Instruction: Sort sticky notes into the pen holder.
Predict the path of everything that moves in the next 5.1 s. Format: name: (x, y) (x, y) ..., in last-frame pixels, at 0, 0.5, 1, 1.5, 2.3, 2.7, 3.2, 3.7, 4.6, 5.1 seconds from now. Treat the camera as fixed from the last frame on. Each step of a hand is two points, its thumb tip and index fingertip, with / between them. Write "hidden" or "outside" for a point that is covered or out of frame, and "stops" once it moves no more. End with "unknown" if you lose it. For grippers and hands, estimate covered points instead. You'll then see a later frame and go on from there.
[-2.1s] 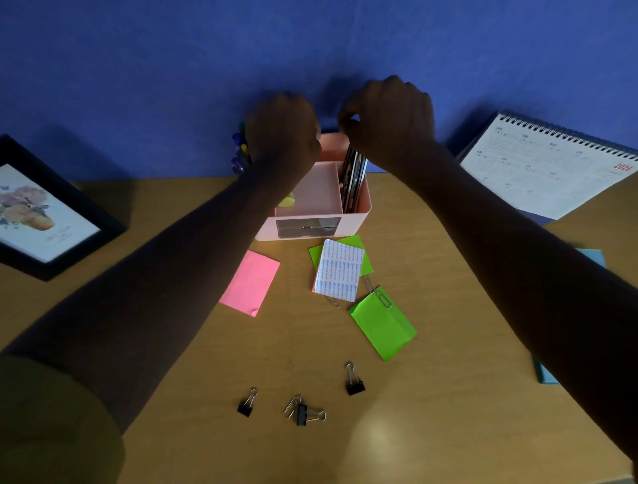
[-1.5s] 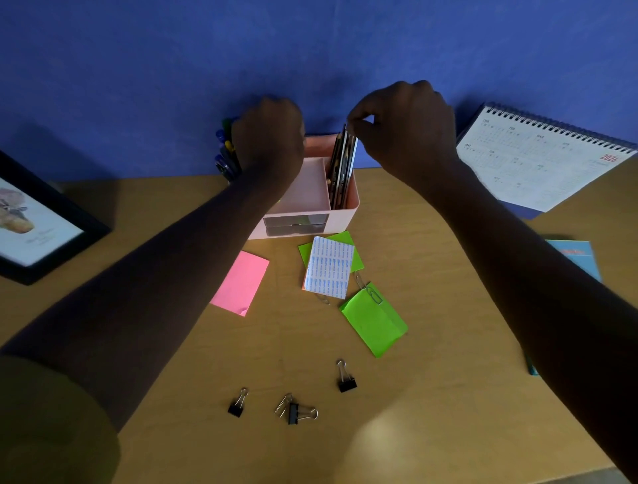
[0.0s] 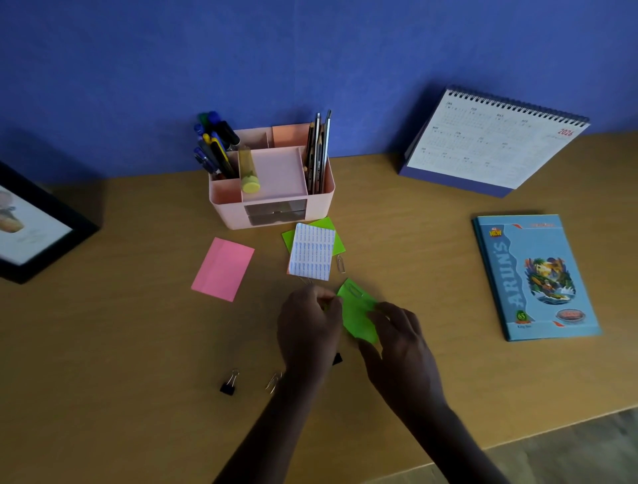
green sticky note pad: (358, 311) (361, 316) (361, 335) (344, 290) (276, 105) (293, 113) (296, 132) (292, 135) (288, 132) (288, 132)
left hand: (338, 296)/(333, 297) (339, 299)/(335, 294) (334, 319)/(337, 312) (312, 291)/(298, 274) (259, 80)/(256, 79) (275, 87)/(271, 86) (266, 105)/(263, 112) (261, 124)/(260, 123) (292, 257)/(290, 263) (301, 258)/(293, 254)
right hand: (363, 349)/(373, 318) (375, 348)/(374, 344) (389, 348)/(383, 338) (385, 294)/(383, 282) (317, 85)/(297, 84) (324, 88)/(310, 86) (335, 94)/(322, 95) (351, 163)/(342, 159) (322, 284)/(323, 257) (327, 273)/(325, 256)

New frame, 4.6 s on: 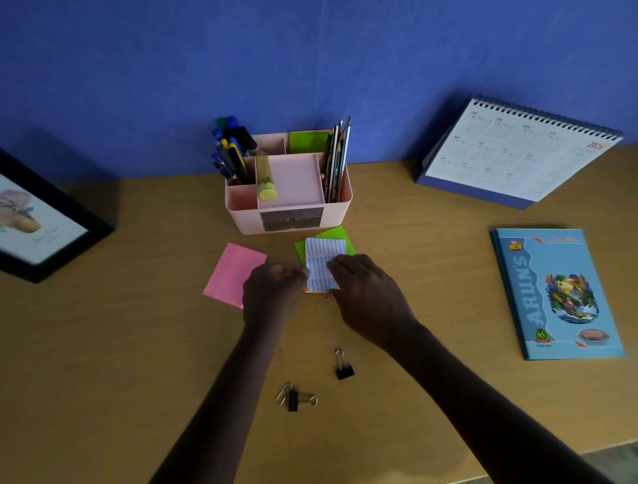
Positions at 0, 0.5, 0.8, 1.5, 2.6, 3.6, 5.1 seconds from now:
peach sticky note pad with printed backing: (324, 264) (326, 261) (329, 240) (303, 110) (310, 144) (295, 143) (295, 143)
green sticky note pad: (326, 247) (326, 247) (326, 247) (326, 247) (326, 247) (324, 256) (299, 158)
left hand: (306, 266)/(303, 271) (315, 267)/(307, 263) (300, 229)/(304, 228) (284, 84)/(280, 80) (279, 124)/(276, 125) (316, 280)/(294, 248) (282, 133)/(282, 118)
right hand: (335, 294)/(336, 266) (341, 284)/(340, 266) (359, 241)/(351, 231) (322, 77)/(309, 82) (373, 149)/(367, 155) (349, 271)/(349, 251) (325, 143)/(314, 137)

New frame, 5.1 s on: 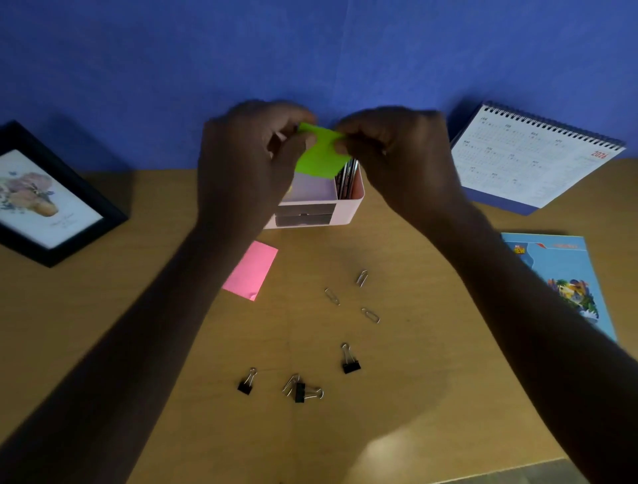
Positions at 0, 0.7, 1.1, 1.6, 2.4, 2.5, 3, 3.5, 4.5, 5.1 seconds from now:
green sticky note pad: (321, 152) (325, 125) (328, 132) (327, 142) stops
pink sticky note pad: (248, 269) (248, 269) (248, 269) (248, 269) (248, 269) (248, 269) (246, 266) (249, 267) (249, 270) (311, 106)
left hand: (308, 126)/(307, 112) (319, 96)/(313, 102) (318, 111)/(314, 114) (302, 121)/(299, 126) (279, 184)/(271, 185) (258, 222)/(250, 224) (237, 276)/(218, 263) (232, 255)/(223, 261) (235, 250)/(235, 226) (304, 79)/(301, 72)
right hand: (347, 138)/(336, 132) (347, 101)/(339, 101) (352, 102)/(341, 106) (370, 121)/(360, 124) (308, 261)/(307, 266) (290, 276)/(290, 269) (248, 292)/(267, 262) (251, 298)/(269, 263) (274, 247)/(267, 244) (347, 73)/(336, 73)

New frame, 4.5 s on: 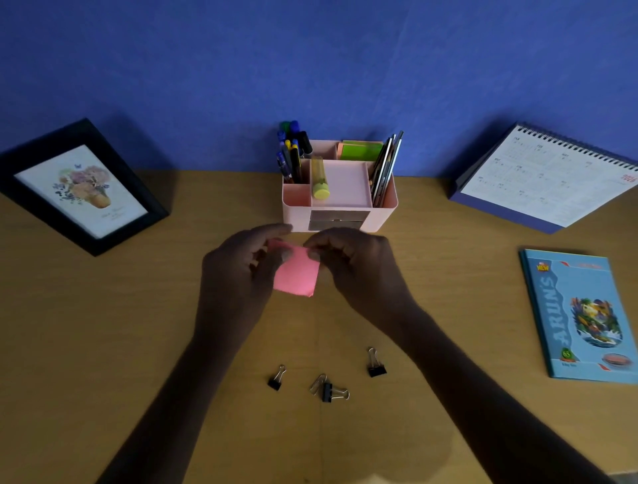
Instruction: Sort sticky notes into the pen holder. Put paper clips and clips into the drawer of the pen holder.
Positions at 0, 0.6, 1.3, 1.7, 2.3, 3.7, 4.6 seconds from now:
pink sticky note pad: (294, 268) (362, 119) (370, 144) (367, 154) (360, 154) stops
translucent gray drawer: (335, 226) (335, 226) (335, 226) (335, 226) (335, 226) (337, 244) (334, 246)
left hand: (280, 249)/(281, 226) (360, 94)/(355, 87) (359, 122)/(354, 127) (347, 134)/(343, 146) (344, 157)/(340, 154) (314, 234)/(312, 196) (282, 395)/(265, 369)
right hand: (318, 248)/(310, 246) (399, 90)/(387, 90) (405, 111)/(395, 114) (418, 137)/(410, 136) (397, 221)/(392, 206) (335, 279)/(341, 250) (379, 386)/(385, 367)

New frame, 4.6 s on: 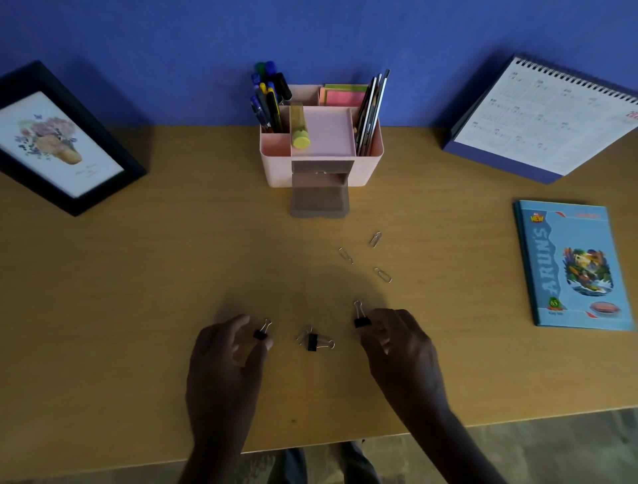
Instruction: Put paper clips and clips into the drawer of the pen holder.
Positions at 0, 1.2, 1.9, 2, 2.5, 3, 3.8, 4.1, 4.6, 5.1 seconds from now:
black binder clip: (362, 319) (327, 194) (330, 199) stops
black binder clip: (261, 332) (260, 331) (270, 295) (279, 263) (319, 196) hidden hidden hidden hidden hidden
black binder clip: (315, 342) (315, 342) (315, 342) (315, 342) (314, 348) (317, 349) (328, 202) (309, 197) stops
left hand: (267, 345)/(249, 321) (261, 345)/(262, 335) (270, 303)/(266, 292) (279, 272)/(275, 263) (325, 198)/(322, 195) (325, 201)/(325, 195) (285, 219)/(283, 217) (293, 218)/(292, 208) (290, 225)/(288, 216) (303, 228)/(302, 216)
right hand: (363, 335)/(369, 317) (331, 191)/(329, 185) (339, 272)/(335, 266) (330, 314)/(329, 304) (314, 364)/(316, 345) (317, 358)/(318, 349) (327, 207)/(329, 193) (316, 191)/(303, 172) (330, 201)/(327, 192) (335, 230)/(337, 217)

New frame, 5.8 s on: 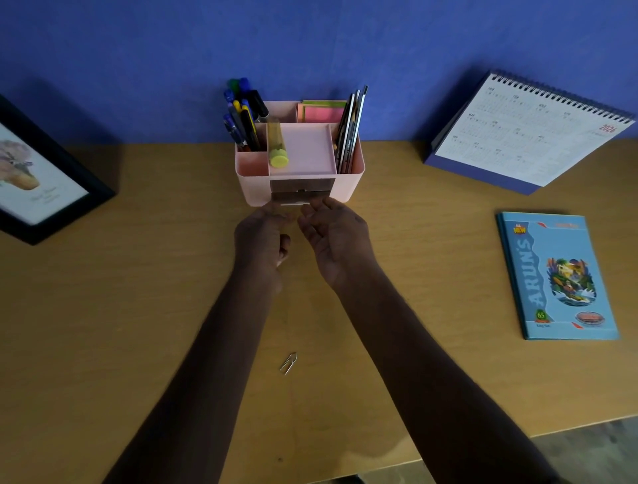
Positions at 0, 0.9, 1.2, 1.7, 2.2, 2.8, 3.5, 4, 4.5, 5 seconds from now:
translucent gray drawer: (302, 186) (302, 186) (303, 185) (304, 194) (307, 211) stops
silver paper clip: (370, 295) (370, 295) (370, 295) (370, 295) (370, 295) (370, 295) (367, 297) (341, 254) (308, 201) hidden
left hand: (290, 222)/(288, 202) (260, 209)/(257, 166) (254, 216)/(257, 167) (247, 214)/(257, 165) (251, 211)/(262, 164) (272, 305)/(276, 293) (296, 371)/(292, 363) (291, 366)/(285, 380) (274, 404)/(276, 395) (265, 425)/(277, 395)
right hand: (306, 223)/(311, 202) (284, 206)/(288, 191) (291, 189)/(285, 196) (295, 198)/(290, 209) (300, 225)/(299, 236) (382, 278)/(376, 279) (374, 307)/(376, 300) (370, 293)/(376, 289) (313, 197)/(321, 194) (305, 190)/(317, 181)

